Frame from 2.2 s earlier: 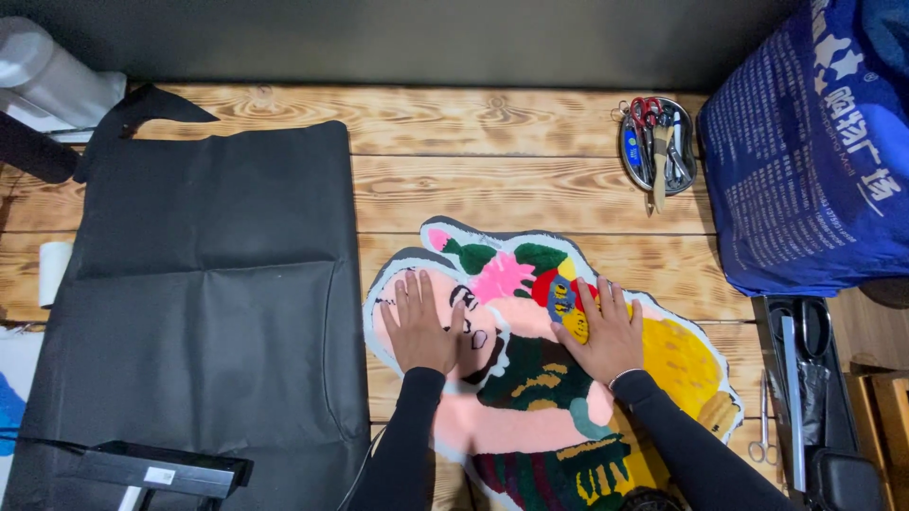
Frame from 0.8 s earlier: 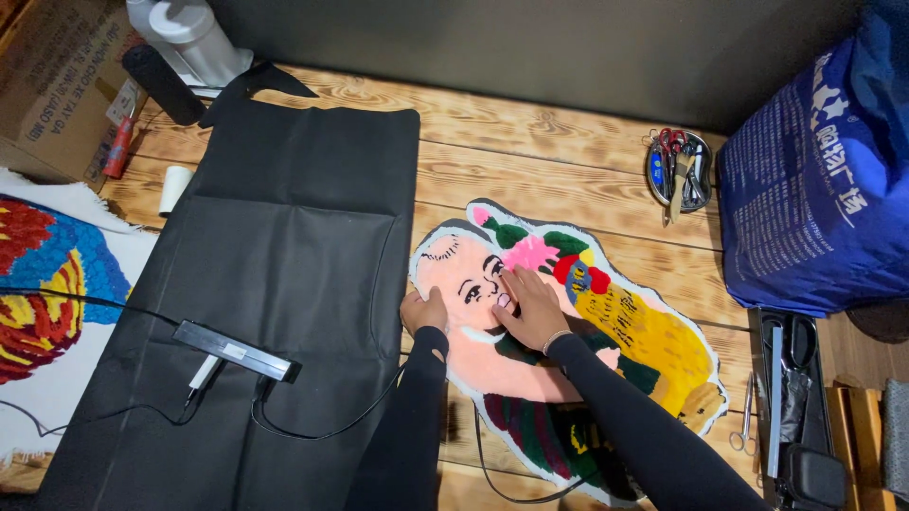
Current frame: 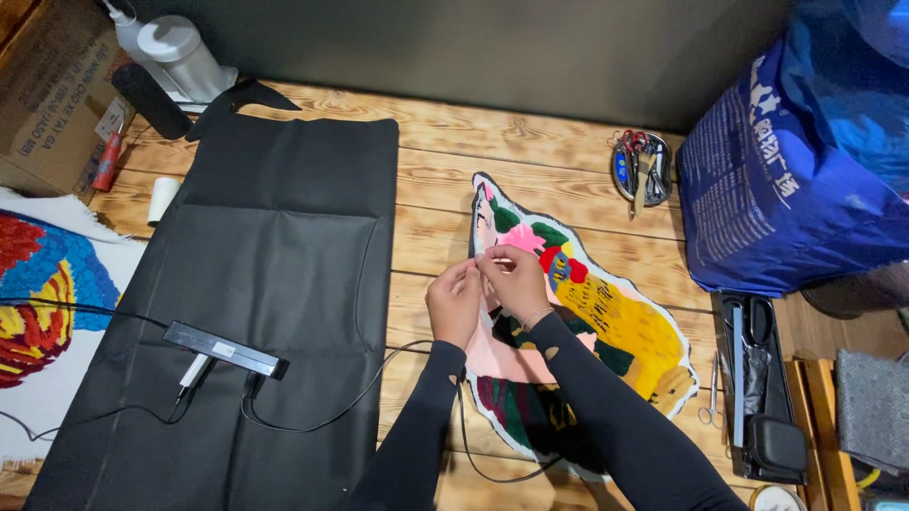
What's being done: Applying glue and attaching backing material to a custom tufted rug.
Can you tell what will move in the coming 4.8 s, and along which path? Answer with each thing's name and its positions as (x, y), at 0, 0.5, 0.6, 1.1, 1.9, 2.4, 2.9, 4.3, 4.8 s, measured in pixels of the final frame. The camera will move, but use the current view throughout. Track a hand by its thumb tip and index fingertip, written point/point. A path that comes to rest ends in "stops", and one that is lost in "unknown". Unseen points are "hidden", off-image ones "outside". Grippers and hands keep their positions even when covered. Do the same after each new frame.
colorful tufted rug with black backing: (571, 324) (582, 329) (584, 331) (587, 332) (589, 332) (589, 334) (585, 330) (544, 317) (544, 318)
left hand: (472, 269)/(475, 261) (489, 268)/(479, 254) (490, 269)/(480, 254) (493, 270)/(482, 254) (494, 269)/(484, 254) (489, 271)/(483, 254) (478, 270)/(477, 261) (415, 279)/(418, 274) (417, 277)/(418, 274)
right hand: (479, 259)/(482, 258) (516, 260)/(512, 262) (519, 260)/(513, 262) (521, 262)/(516, 265) (514, 277)/(513, 277) (509, 285)/(502, 277) (505, 291)/(499, 281) (500, 298)/(496, 298) (499, 301)/(496, 303)

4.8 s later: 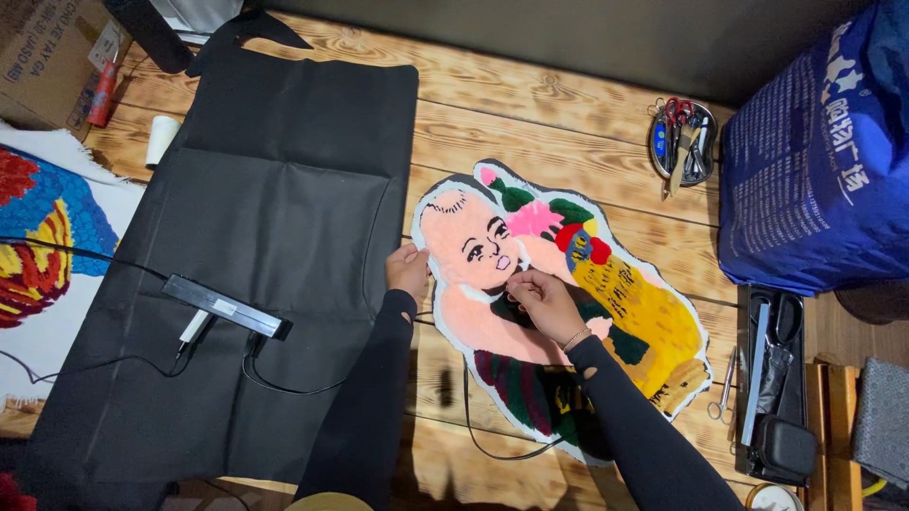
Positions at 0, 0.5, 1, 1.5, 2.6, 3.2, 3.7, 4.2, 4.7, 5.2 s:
colorful tufted rug with black backing: (557, 304) (558, 306) (568, 306) (602, 317) (608, 334) (621, 332) (623, 335) stops
left hand: (426, 249)/(427, 245) (434, 246)/(430, 242) (446, 243)/(444, 236) (502, 273)/(502, 247) (508, 289)/(508, 278) (538, 282)/(535, 269) (534, 308)/(530, 309) (533, 307)/(536, 304) (534, 309)/(536, 301) (533, 310)/(539, 297)
right hand: (512, 285)/(508, 286) (526, 313)/(523, 312) (511, 310)/(508, 308) (512, 279)/(512, 276) (525, 296)/(526, 291) (553, 298)/(547, 299) (555, 298)/(552, 301) (561, 299)/(557, 304) stops

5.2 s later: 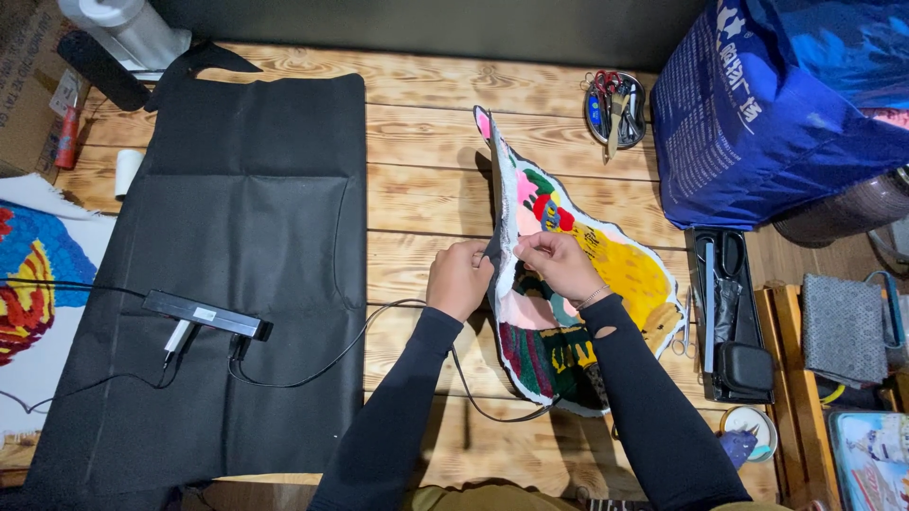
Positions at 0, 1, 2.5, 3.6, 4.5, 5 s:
colorful tufted rug with black backing: (575, 271) (581, 276) (584, 278) (537, 271) (533, 299) (535, 296)
left hand: (487, 259)/(491, 248) (516, 266)/(509, 266) (529, 267)/(522, 268) (524, 281)/(516, 261) (485, 276)/(487, 258) (491, 274)/(495, 259)
right hand: (519, 250)/(515, 253) (519, 270)/(525, 272) (543, 264)/(540, 272) (531, 278)/(522, 260) (513, 286)/(504, 269) (509, 288)/(507, 265)

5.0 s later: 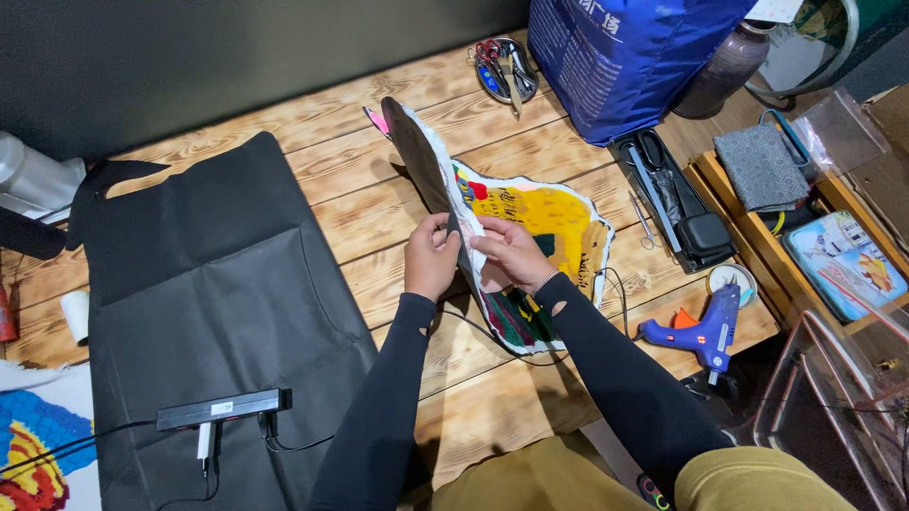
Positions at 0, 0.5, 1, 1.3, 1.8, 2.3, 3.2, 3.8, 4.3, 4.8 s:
colorful tufted rug with black backing: (501, 234) (502, 232) (501, 233) (501, 234) (497, 231) (495, 229) (496, 154) (469, 241) (466, 230) (444, 230)
left hand: (456, 233)/(453, 219) (463, 232)/(457, 218) (465, 231)/(460, 219) (450, 229)/(449, 215) (458, 247)/(449, 219) (432, 237)/(420, 213) (368, 221)/(376, 225) (384, 219)/(378, 227) (389, 172)/(378, 163) (416, 266)/(393, 234)
right hand: (477, 236)/(466, 220) (483, 236)/(468, 223) (485, 234)/(469, 221) (478, 233)/(460, 221) (465, 236)/(447, 221) (461, 223)/(451, 216) (626, 82)/(604, 58) (580, 219)/(570, 206) (562, 265)/(559, 256) (454, 244)/(460, 210)

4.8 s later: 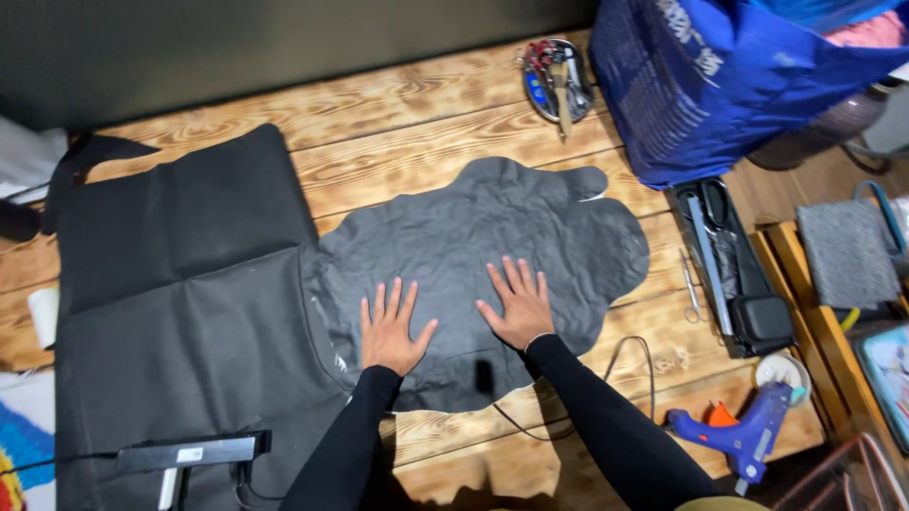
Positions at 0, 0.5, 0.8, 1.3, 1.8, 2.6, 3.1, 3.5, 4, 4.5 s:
colorful tufted rug with black backing: (469, 281) (469, 281) (469, 281) (471, 294) (470, 291) (469, 284) (465, 279) (470, 281) (470, 275) (485, 255)
left hand: (434, 323)/(412, 282) (375, 343)/(329, 319) (356, 370)/(333, 358) (410, 424)/(407, 400) (409, 394)/(405, 388) (444, 386)/(441, 382) (445, 381)/(446, 372) (444, 384)/(441, 378) (438, 387)/(436, 385) (520, 354)/(517, 354)
right hand: (481, 303)/(492, 263) (475, 310)/(487, 269) (453, 422)/(431, 392) (441, 409)/(443, 405) (444, 388)/(448, 385) (484, 419)/(484, 396) (452, 426)/(455, 395) (438, 425)/(442, 393) (559, 332)/(563, 341) (611, 272)/(630, 255)

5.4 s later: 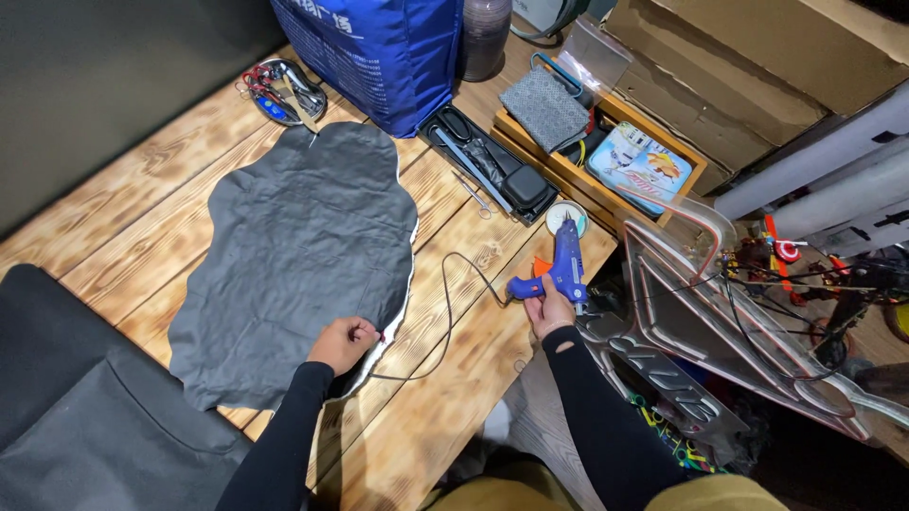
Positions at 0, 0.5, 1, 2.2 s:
blue hot glue gun: (565, 271) (602, 265) (609, 242) (608, 277)
small round white lid: (565, 219) (565, 219) (551, 218) (516, 261)
left hand: (375, 334)/(371, 336) (503, 254)/(500, 256) (542, 221)/(539, 232) (502, 281)/(499, 268)
right hand: (547, 277)/(541, 283) (588, 279)/(592, 289) (601, 266)/(606, 268) (612, 318)/(620, 300)

